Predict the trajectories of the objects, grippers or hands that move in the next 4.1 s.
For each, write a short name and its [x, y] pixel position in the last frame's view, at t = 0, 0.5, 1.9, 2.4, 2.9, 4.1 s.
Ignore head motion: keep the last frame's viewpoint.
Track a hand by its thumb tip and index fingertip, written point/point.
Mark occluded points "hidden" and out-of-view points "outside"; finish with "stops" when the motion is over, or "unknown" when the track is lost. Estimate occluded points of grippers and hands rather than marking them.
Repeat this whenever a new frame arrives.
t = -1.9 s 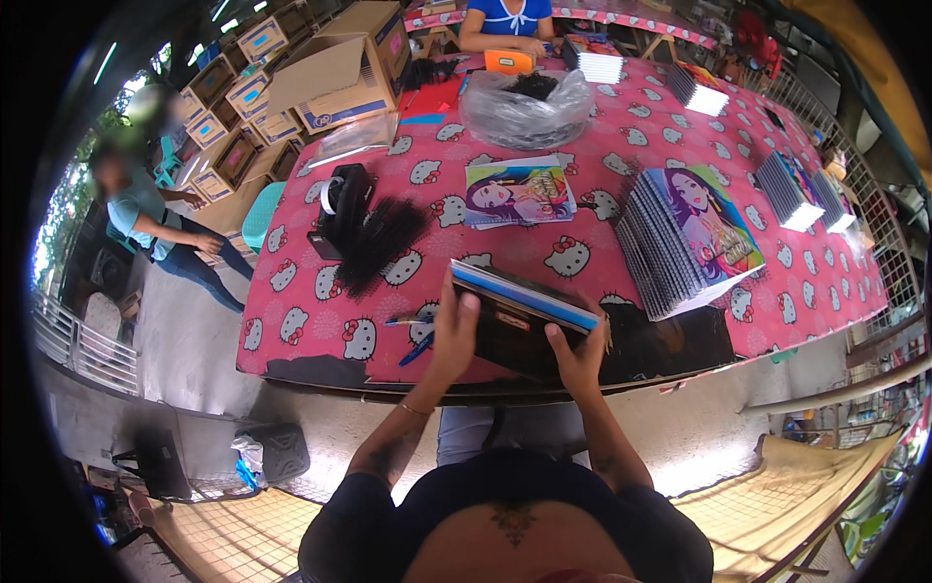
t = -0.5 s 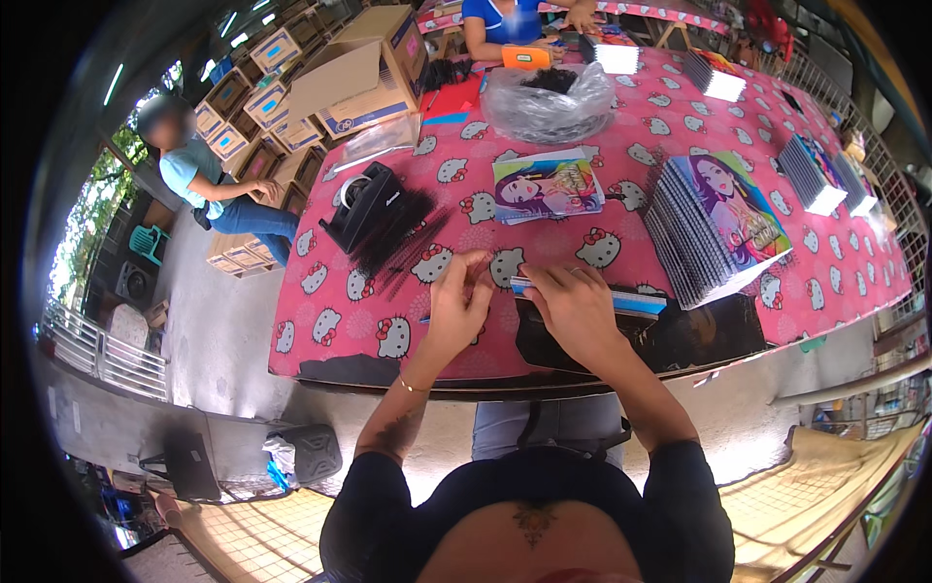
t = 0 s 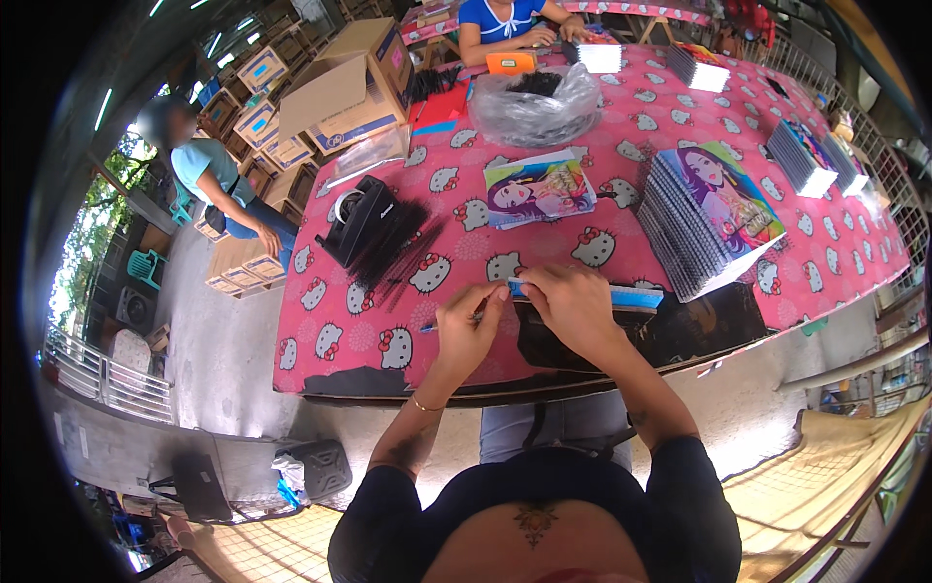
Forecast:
notebook with purple-haired girl cover and blue back: [587, 294] [588, 293] [593, 294] [587, 300] [584, 302] [560, 292]
black spiral binding coil: [469, 299] [453, 301] [501, 283] [540, 280] [547, 286] [550, 283]
left hand: [502, 292]/[501, 287] [512, 296]/[509, 276] [546, 305]/[501, 255] [566, 337]/[535, 280] [581, 357]/[567, 299] [593, 298]/[573, 237]
right hand: [530, 288]/[532, 280] [530, 293]/[531, 285] [544, 292]/[539, 283] [591, 299]/[585, 283] [587, 299]/[581, 272] [600, 314]/[595, 292]

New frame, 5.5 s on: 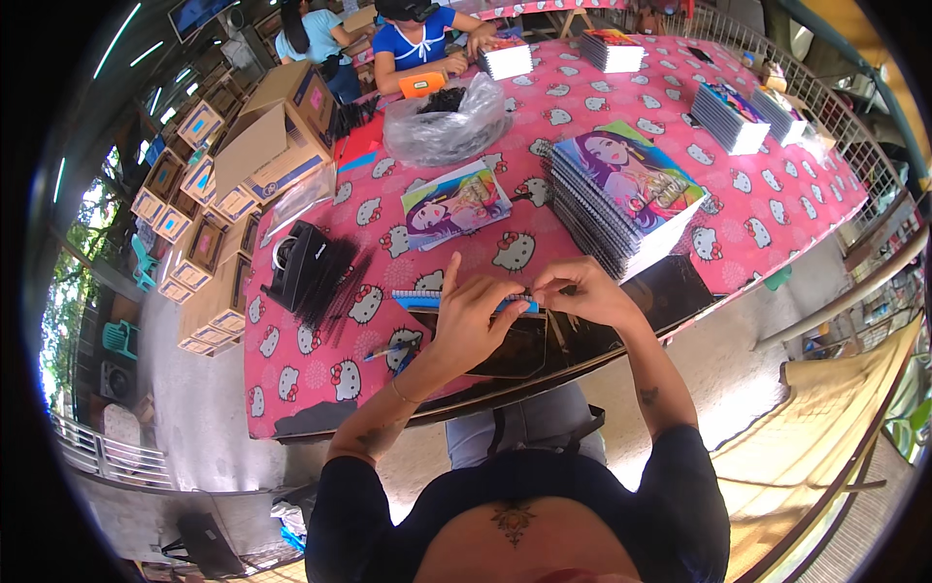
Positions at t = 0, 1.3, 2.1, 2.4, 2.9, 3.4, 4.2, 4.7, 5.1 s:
notebook with purple-haired girl cover and blue back: [469, 303] [634, 168] stops
notebook with purple-haired girl cover and blue back: [454, 204] [454, 204] [457, 203] [456, 204] [453, 201] [444, 196] [503, 275] [486, 295] [495, 301]
black zippered pouch: [488, 344] [488, 344] [483, 330] [484, 329] [491, 332] [491, 332] [491, 332] [499, 335] [513, 339]
left hand: [523, 304]/[517, 290] [556, 147]/[550, 123] [464, 231]/[463, 215] [464, 231]/[463, 216] [460, 221]/[461, 206] [455, 214]/[451, 205] [496, 276]/[496, 257] [423, 326]/[416, 296] [367, 253]/[361, 253]
right hand: [540, 299]/[538, 294] [617, 222]/[622, 193] [534, 299]/[528, 281] [530, 301]/[523, 285] [511, 225]/[512, 206] [490, 190]/[491, 163] [536, 302]/[541, 272] [522, 305]/[533, 272] [543, 303]/[559, 263]

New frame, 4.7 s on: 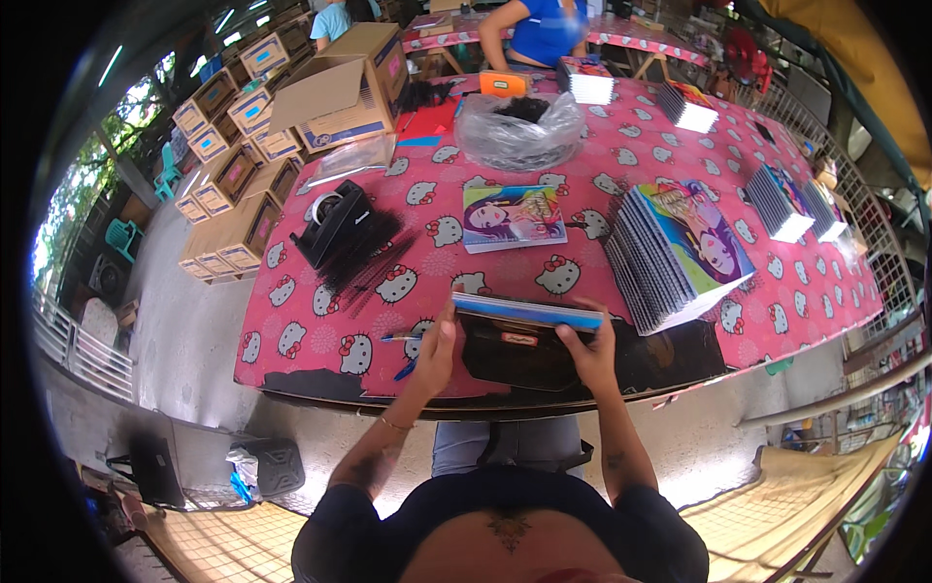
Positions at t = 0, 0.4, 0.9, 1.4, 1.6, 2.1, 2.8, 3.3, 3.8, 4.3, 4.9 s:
notebook with purple-haired girl cover and blue back: [529, 310] [541, 319] [540, 321] [543, 318] [542, 319] [542, 319] [542, 321] [544, 324] [538, 325] stops
black zippered pouch: [520, 350] [532, 359] [534, 368] stops
black spiral binding coil: hidden [382, 264] [423, 321] [424, 316] [431, 310] [437, 302] [446, 301] [481, 304] [496, 310] [511, 305] [522, 312]
left hand: [455, 323]/[452, 291] [408, 235]/[402, 232] [461, 323]/[457, 308] [464, 316]/[458, 299] [463, 320]/[460, 303] [476, 321]/[472, 304] [498, 322]/[468, 267] [515, 334]/[491, 279] [530, 378]/[519, 319] [538, 392]/[536, 335] [543, 375]/[535, 314]
right hand: [557, 328]/[574, 300] [579, 332]/[603, 298] [483, 312]/[484, 303] [485, 311]/[490, 306] [478, 315]/[484, 310] [491, 316]/[486, 304] [505, 319]/[495, 305] [547, 329]/[538, 308] [543, 326]/[537, 303] [541, 328]/[541, 294] [567, 332]/[570, 324]

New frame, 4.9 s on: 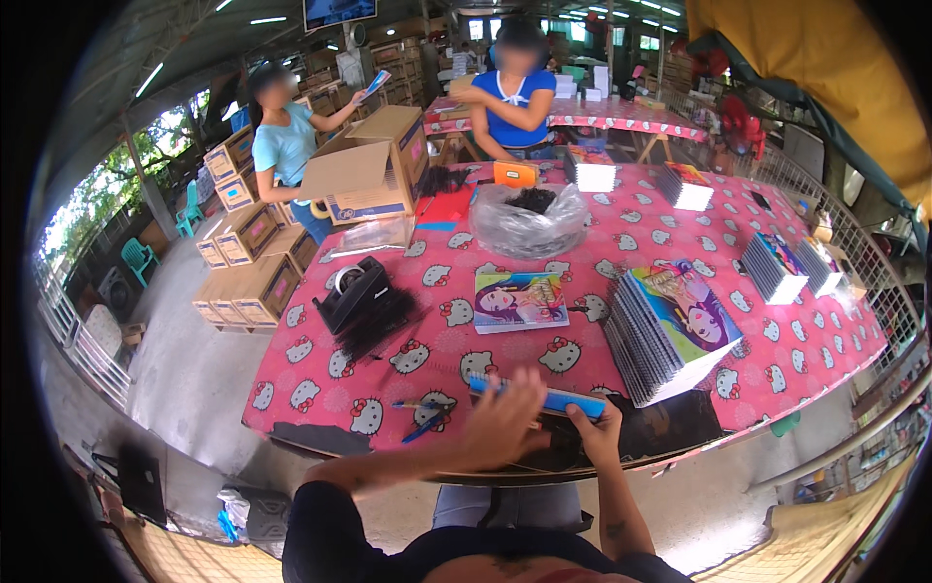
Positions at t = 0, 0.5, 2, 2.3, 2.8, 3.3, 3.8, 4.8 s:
notebook with purple-haired girl cover and blue back: [539, 396] [529, 394] [521, 383] [514, 383] [697, 274] [682, 306] stops
notebook with purple-haired girl cover and blue back: [520, 300] [520, 300] [520, 300] [520, 300] [520, 300] [520, 300] [522, 296] [565, 375]
left hand: [545, 443]/[539, 388] [550, 450]/[555, 400] [564, 395]/[560, 384] [546, 401]/[555, 387] [663, 323]/[688, 313] [524, 319]/[530, 301] [511, 316]/[513, 309] [533, 360]/[549, 347]
right hand: [568, 405]/[572, 398] [567, 412]/[564, 403] [583, 397]/[582, 393] [571, 391]/[579, 388] [717, 344]/[737, 323] [779, 391]/[789, 380] [565, 372]/[565, 355] [572, 407]/[582, 388]

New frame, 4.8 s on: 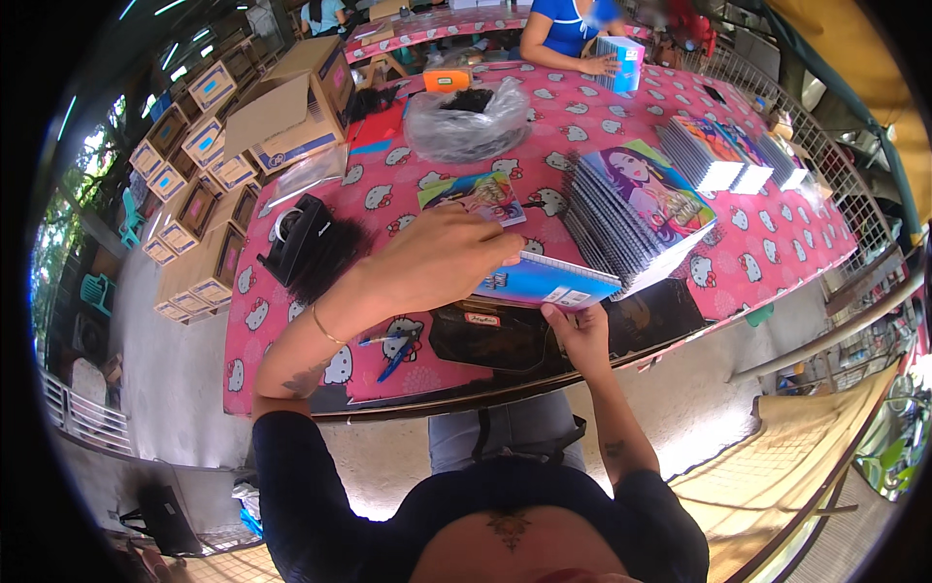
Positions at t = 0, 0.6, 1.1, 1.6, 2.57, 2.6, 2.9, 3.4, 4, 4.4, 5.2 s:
notebook with purple-haired girl cover and blue back: [532, 277] [498, 295] [500, 290] [512, 284] [539, 282] [536, 285] [544, 284] [528, 288] [520, 292] [525, 297] [513, 285]
black zippered pouch: [488, 334] [501, 334] [515, 337] stops
black spiral binding coil: hidden [361, 267] [401, 296] [405, 292] [413, 266] [416, 269] [424, 282] [440, 281] [455, 279] [487, 291] [477, 281]
left hand: [494, 265]/[510, 248] [381, 255]/[370, 243] [423, 293]/[419, 279] [428, 301]/[420, 290] [463, 300]/[436, 255] [469, 305]/[438, 256] [472, 319]/[437, 269] [482, 305]/[450, 249] [506, 334]/[487, 276] [521, 326]/[496, 266] [513, 361]/[490, 304]
right hand: [545, 310]/[552, 288] [536, 306]/[559, 272] [458, 300]/[455, 285] [451, 297]/[454, 289] [465, 287]/[461, 282] [466, 287]/[462, 283] [485, 294]/[475, 278] [512, 300]/[500, 283] [515, 298]/[504, 276] [547, 311]/[557, 269] [527, 301]/[537, 287]

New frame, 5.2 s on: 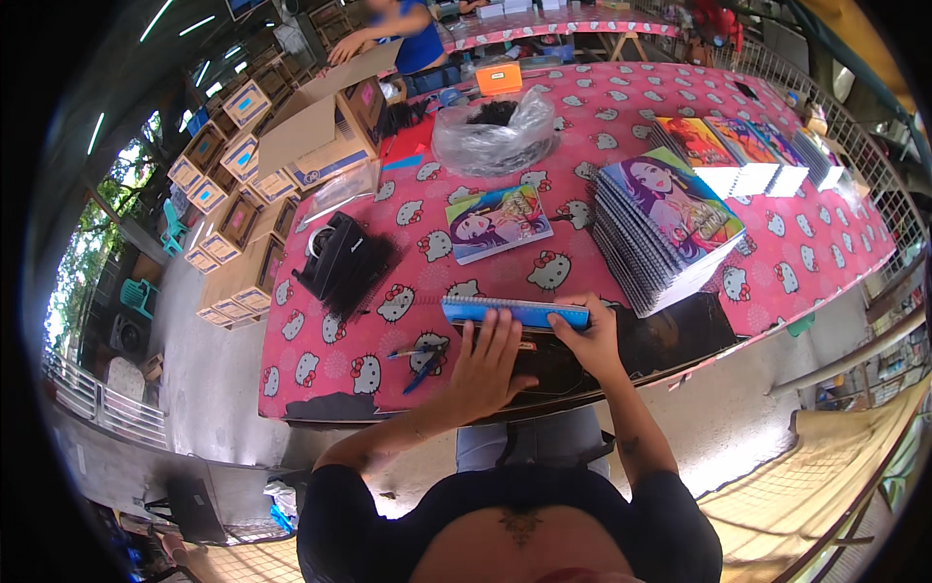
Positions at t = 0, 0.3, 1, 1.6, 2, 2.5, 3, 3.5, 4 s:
notebook with purple-haired girl cover and blue back: [515, 313] [513, 319] [508, 319] [504, 318] [504, 320] [504, 312] [733, 145] [681, 198] [679, 205]
left hand: [536, 380]/[514, 324] [537, 393]/[525, 341] [553, 357]/[531, 293] [564, 381]/[548, 316] [552, 328]/[549, 303] [518, 321]/[527, 284] [699, 112]/[686, 56] [559, 188]/[556, 169] [498, 255]/[500, 235]
right hand: [550, 321]/[561, 307] [547, 319]/[557, 307] [553, 340]/[548, 323] [553, 336]/[548, 319] [567, 329]/[564, 312] [564, 317]/[571, 313] [753, 209]/[758, 178] [653, 248]/[662, 227] [570, 327]/[568, 307]

